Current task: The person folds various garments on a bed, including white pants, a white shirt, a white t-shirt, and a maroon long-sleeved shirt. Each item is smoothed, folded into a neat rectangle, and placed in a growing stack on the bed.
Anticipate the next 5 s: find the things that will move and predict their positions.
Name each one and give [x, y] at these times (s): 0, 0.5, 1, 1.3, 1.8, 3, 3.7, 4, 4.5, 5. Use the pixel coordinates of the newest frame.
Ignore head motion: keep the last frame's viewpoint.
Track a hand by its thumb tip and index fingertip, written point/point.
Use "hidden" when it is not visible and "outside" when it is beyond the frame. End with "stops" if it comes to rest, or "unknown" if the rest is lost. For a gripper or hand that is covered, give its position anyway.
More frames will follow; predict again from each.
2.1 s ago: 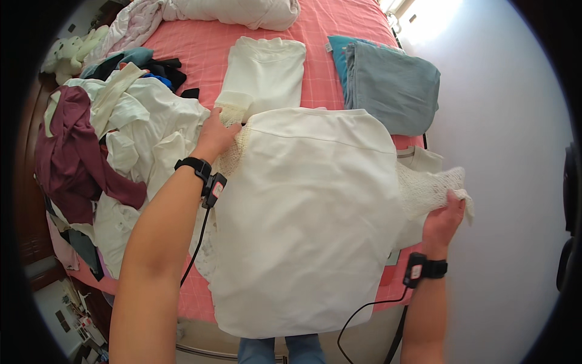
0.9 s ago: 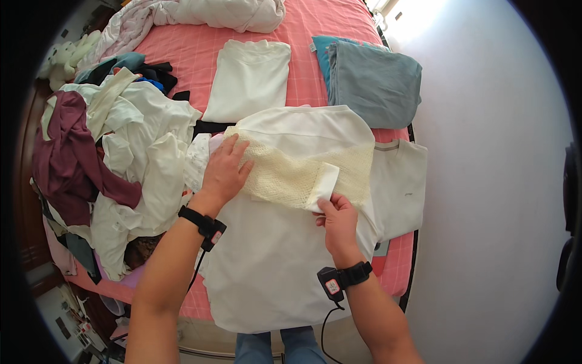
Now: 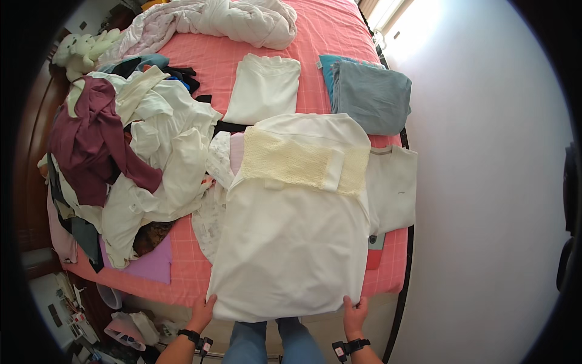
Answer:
white top with lace sleeves: [296, 217] [292, 236] [292, 262] [297, 209] [293, 196] [285, 214] [305, 196] [300, 214] [294, 231] [316, 254]
left hand: [217, 298]/[217, 296] [218, 335]/[223, 332] [188, 316]/[201, 303] [202, 171]/[216, 173] [223, 240]/[218, 239] [291, 273]/[299, 270] [232, 283]/[229, 261] [234, 287]/[237, 276] [237, 263]/[239, 269] [254, 228]/[258, 223]
right hand: [340, 299]/[349, 295] [350, 325]/[348, 318] [390, 297]/[371, 290] [395, 194]/[379, 195] [358, 245]/[369, 244] [301, 179]/[311, 167] [373, 143]/[360, 134] [375, 245]/[371, 224] [350, 229]/[365, 227] [384, 269]/[373, 254]

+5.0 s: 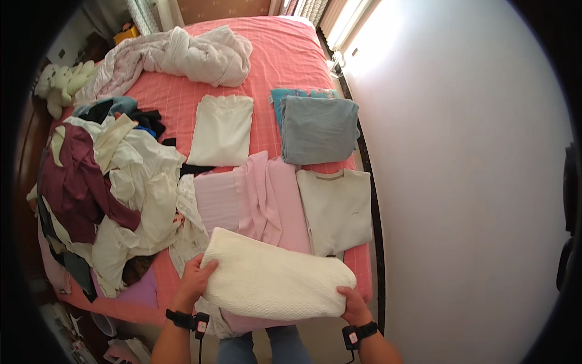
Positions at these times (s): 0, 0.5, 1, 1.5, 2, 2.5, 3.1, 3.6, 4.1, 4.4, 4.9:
white top with lace sleeves: [276, 278] [338, 225] [285, 278] [228, 306] [209, 317] [261, 236] [317, 123] stops
maroon long-sleeved shirt: [75, 187] [75, 187] [75, 187] [75, 187] [75, 187] [75, 187] [75, 187] [75, 187] [75, 187] [71, 183] [129, 255]
left hand: [218, 260]/[222, 255] [339, 172]/[334, 168] [270, 232]/[266, 228] [174, 288]/[175, 283] [165, 328]/[166, 324] [200, 221]/[203, 214] [258, 168]/[253, 148] [235, 277]/[220, 258] [143, 245]/[138, 241] [65, 202]/[59, 200] [168, 327]/[164, 321]
right hand: [336, 287]/[327, 274] [361, 285]/[362, 270] [317, 333]/[318, 316] [280, 338]/[276, 322] [243, 329]/[242, 314] [317, 260]/[313, 244] [304, 204]/[306, 201] [256, 277]/[260, 254] [262, 267]/[268, 256] [204, 277]/[207, 267] [134, 265]/[136, 262]

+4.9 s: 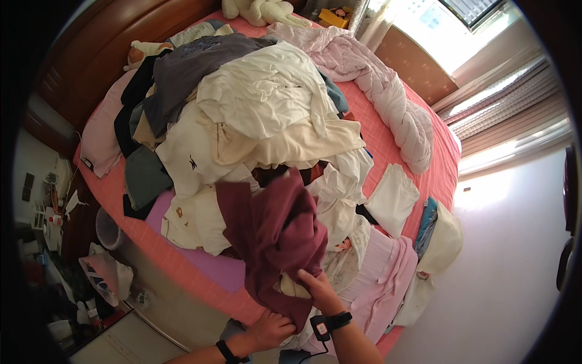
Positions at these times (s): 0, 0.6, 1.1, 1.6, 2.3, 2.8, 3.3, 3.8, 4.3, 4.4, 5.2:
maroon long-sleeved shirt: [276, 241] [331, 294] [336, 286] [344, 288] [343, 308] [323, 316] [333, 330] outside outside outside outside
left hand: [290, 334]/[292, 328] [292, 303]/[282, 283] [319, 314]/[312, 304] [345, 345]/[341, 343] [381, 289]/[381, 281] [323, 312]/[330, 308] [331, 343]/[343, 341] unknown
right hand: [306, 268]/[296, 261] [398, 301]/[387, 293] [342, 324]/[350, 315] [360, 319]/[355, 328] [348, 351]/[343, 350] [343, 333]/[343, 328] [373, 335]/[370, 331] outside unknown

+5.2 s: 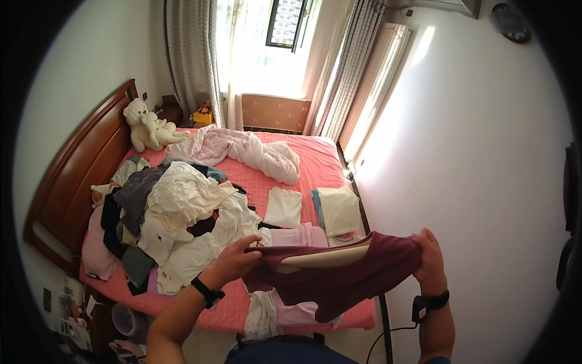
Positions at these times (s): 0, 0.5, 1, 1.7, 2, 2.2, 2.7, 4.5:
maroon long-sleeved shirt: [336, 273] [354, 278] [368, 285] [346, 257] [331, 246] [325, 269] [304, 277] [294, 266]
left hand: [261, 261]/[259, 256] [283, 288]/[282, 286] [314, 277]/[313, 265] [273, 192]/[275, 186] [265, 213]/[262, 205] [232, 248]/[235, 245] [252, 212]/[242, 215] [257, 266]/[251, 262]
right hand: [414, 233]/[422, 241] [395, 243]/[410, 252] [438, 235]/[456, 243] [431, 236]/[438, 237] [404, 256]/[401, 255] [398, 273]/[396, 274] [376, 233]/[374, 235] [279, 314]/[276, 305]

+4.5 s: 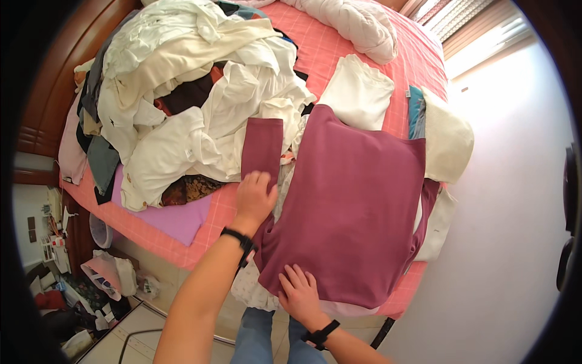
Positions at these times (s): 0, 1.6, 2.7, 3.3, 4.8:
maroon long-sleeved shirt: [346, 214] [363, 209] [369, 215] [362, 216] [362, 206]
left hand: [276, 190]/[267, 180] [302, 140]/[293, 143] [299, 304]/[301, 285] [298, 299]/[297, 292] [317, 281]/[315, 277]
right hand: [287, 293]/[287, 277] [414, 296]/[386, 278] [427, 273]/[426, 259] [377, 206]/[385, 193] [374, 114]/[377, 104]

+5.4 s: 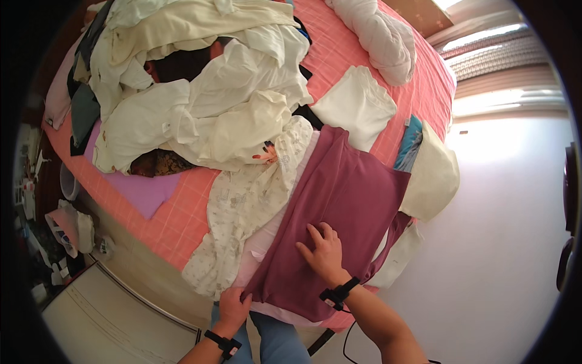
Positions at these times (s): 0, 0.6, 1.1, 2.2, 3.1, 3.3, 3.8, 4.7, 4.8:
maroon long-sleeved shirt: [327, 223] [325, 231] [334, 235] [327, 235] [314, 224] [313, 222] [322, 228] [345, 232] [343, 231]
left hand: [252, 298]/[244, 290] [271, 294]/[267, 283] [313, 312]/[313, 306] [374, 161]/[371, 154] [301, 273]/[306, 266] [298, 279]/[302, 272] [302, 305]/[306, 300] [325, 263]/[324, 220] [327, 261]/[337, 223]
right hand: [303, 242]/[314, 225] [347, 296]/[344, 294] [347, 300]/[346, 296] [288, 298]/[300, 288] [298, 312]/[309, 303] [299, 315]/[306, 308] [375, 253]/[367, 249] [367, 237]/[363, 213] [364, 243]/[360, 220]

